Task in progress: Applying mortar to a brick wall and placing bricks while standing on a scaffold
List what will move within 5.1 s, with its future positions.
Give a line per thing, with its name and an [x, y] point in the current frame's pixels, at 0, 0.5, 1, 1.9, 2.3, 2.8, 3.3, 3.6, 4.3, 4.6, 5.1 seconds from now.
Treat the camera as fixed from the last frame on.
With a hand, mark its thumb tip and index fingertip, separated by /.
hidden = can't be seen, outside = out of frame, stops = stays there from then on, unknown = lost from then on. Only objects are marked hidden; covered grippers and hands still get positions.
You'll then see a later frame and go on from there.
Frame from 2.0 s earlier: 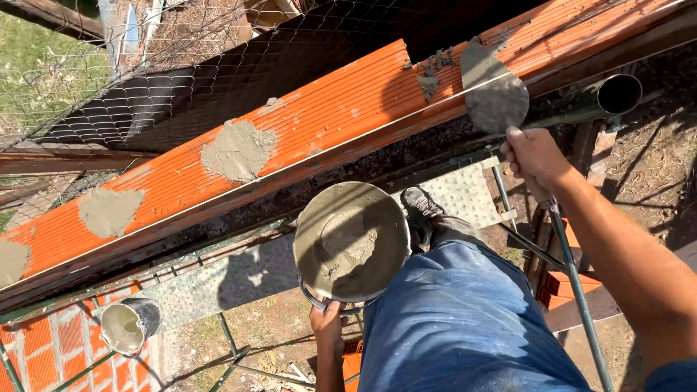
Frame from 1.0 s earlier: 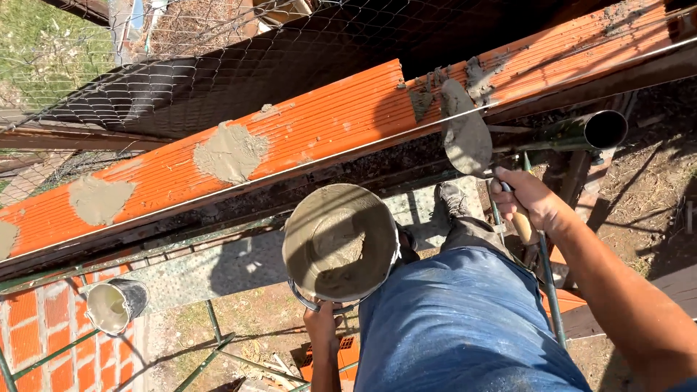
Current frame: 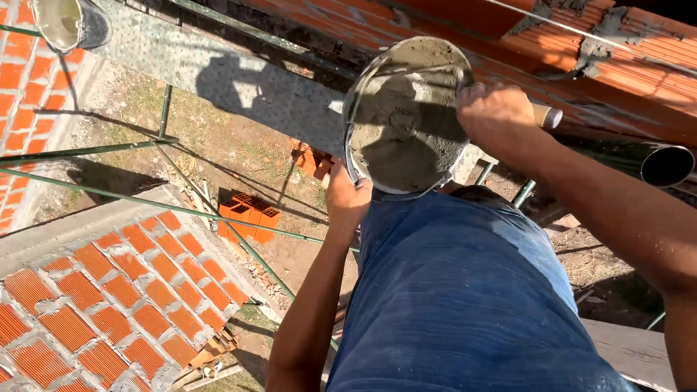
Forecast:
mortar bucket with wire handle: [408, 115] [421, 118] [396, 116] [413, 109] [417, 114] [426, 117] [428, 130] [428, 137] [427, 136] [427, 130] [431, 123]
masonry trowel with wooden handle: [423, 76] [455, 74] [416, 101] [411, 134] [458, 98] [421, 158] [490, 131] [601, 78] [627, 30] [663, 36] [473, 97]
left hand: [357, 180]/[346, 162] [369, 181]/[357, 148] [356, 188]/[347, 172] [376, 189]/[358, 157] [375, 192]/[358, 162] [381, 199]/[371, 176] [377, 195]/[371, 189] [374, 197]/[369, 194] [374, 198]/[373, 192] [376, 193]/[372, 191] [386, 189]/[375, 163]
right hand: [479, 119]/[480, 106] [495, 127]/[504, 132] [433, 132]/[435, 143] [477, 154]/[480, 154] [500, 131]/[506, 121] [448, 186]/[459, 188] [538, 165]/[557, 185] [647, 129]/[666, 158] [665, 83]/[684, 84] [677, 108]/outside [528, 140]/[533, 132]

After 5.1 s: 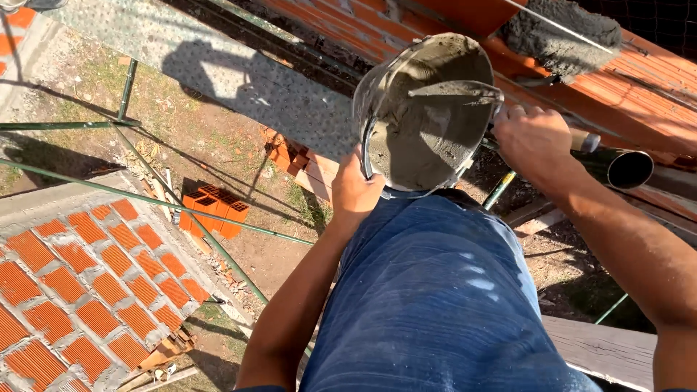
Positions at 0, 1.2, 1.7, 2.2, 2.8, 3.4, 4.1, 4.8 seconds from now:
mortar bucket with wire handle: [423, 113] [420, 115] [415, 118] [412, 116] [425, 109] [427, 116] [411, 96] [395, 101]
masonry trowel with wooden handle: [462, 94] [434, 144] [618, 104] [678, 76] [505, 119] [458, 105] [377, 129] [400, 71]
left hand: [373, 177]/[363, 150] [360, 183]/[357, 173] [366, 183]/[359, 160] [359, 180]/[353, 161] [370, 173]/[361, 163] [364, 183]/[357, 157] [355, 177]/[349, 160] [347, 177]/[332, 139]
right hand: [512, 138]/[516, 132] [483, 166]/[485, 175] [657, 147]/[656, 143] [694, 145]/outside [546, 161]/[558, 169] [466, 135]/[469, 131] [428, 169]/[429, 166] [445, 121]/[457, 125]

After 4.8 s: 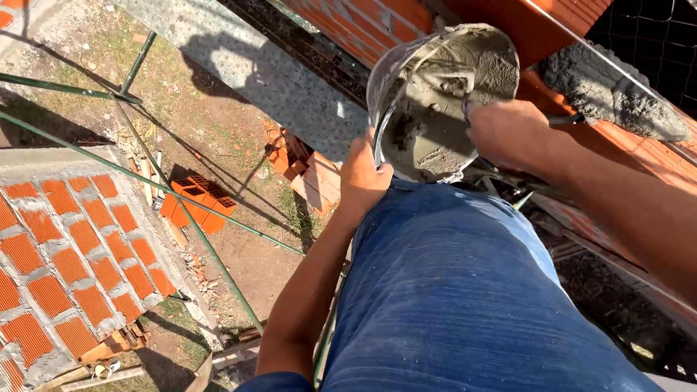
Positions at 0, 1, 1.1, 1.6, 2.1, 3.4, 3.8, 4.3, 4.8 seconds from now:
mortar bucket with wire handle: [442, 103] [429, 99] [437, 105] [439, 104] [451, 121] [425, 117] stops
masonry trowel with wooden handle: [446, 79] [436, 135] [449, 105] [481, 62] [470, 126] [642, 172] outside outside [695, 120]
left hand: [381, 169]/[372, 131] [377, 174]/[362, 134] [381, 176]/[366, 138] [396, 174]/[373, 138] [393, 192]/[377, 156] [370, 175]/[359, 147] [371, 180]/[367, 152] [380, 181]/[381, 159] [380, 181]/[379, 170]
right hand: [481, 134]/[490, 140] [479, 167]/[483, 168] [478, 147]/[490, 146] [509, 99]/[522, 112] [500, 148]/[520, 152] [676, 226]/[686, 258] outside outside [696, 186]/outside

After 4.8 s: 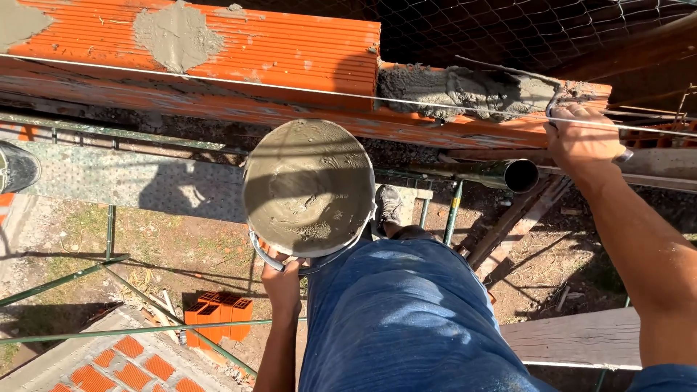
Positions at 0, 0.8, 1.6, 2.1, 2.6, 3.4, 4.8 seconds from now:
mortar bucket with wire handle: [309, 189] [312, 209] [273, 203] [264, 198] [258, 204] [296, 233] [280, 199]
masonry trowel with wooden handle: [517, 78] [451, 84] [464, 121] [413, 117] [413, 171] [446, 62] hidden
left hand: [296, 264]/[293, 254] [295, 271]/[284, 261] [247, 257]/[248, 249] [237, 250]/[229, 249] [237, 258]/[238, 250] [295, 297]/[289, 285] [277, 271]/[274, 261]
right hand: [552, 128]/[562, 117] [474, 129]/[465, 137] [474, 166]/[457, 172] [435, 158]/[420, 170] [438, 210]/[448, 230] [484, 28]/[498, 31] unknown

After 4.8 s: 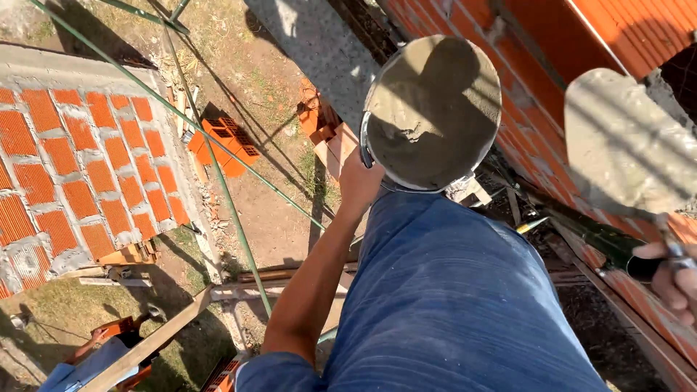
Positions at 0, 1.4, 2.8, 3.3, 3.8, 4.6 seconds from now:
mortar bucket with wire handle: [432, 113] [445, 106] [427, 109] [427, 120] [440, 130] [410, 138]
masonry trowel with wooden handle: hidden [414, 140] [427, 90] [458, 61] [449, 155] outside
left hand: [375, 171]/[377, 161] [381, 179]/[372, 149] [372, 183]/[369, 165] [388, 193]/[366, 160] [395, 202]/[377, 167] [364, 206]/[365, 208]

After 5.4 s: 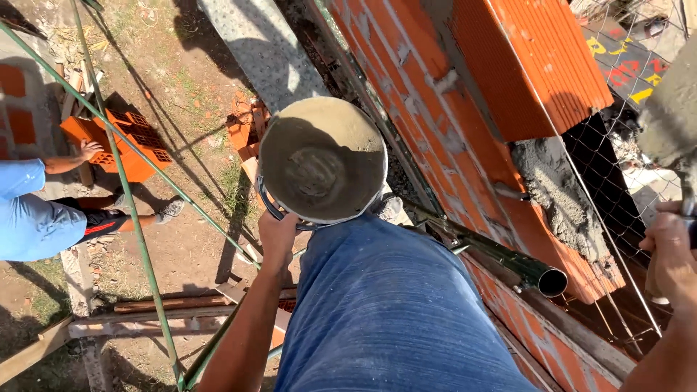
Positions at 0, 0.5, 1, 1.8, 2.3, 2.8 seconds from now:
mortar bucket with wire handle: [322, 161] [275, 175] [236, 227] [308, 308] outside outside
masonry trowel with wooden handle: [675, 120] [551, 4] hidden hidden hidden hidden
left hand: [296, 215]/[291, 217] [269, 230]/[266, 228] [261, 254]/[267, 259] [348, 311]/[349, 311] outside/[170, 378] [275, 258]/[283, 252]
right hand: [667, 212]/[667, 204] [549, 30]/[550, 33] [387, 127]/[385, 112] [396, 109]/[397, 105] unknown

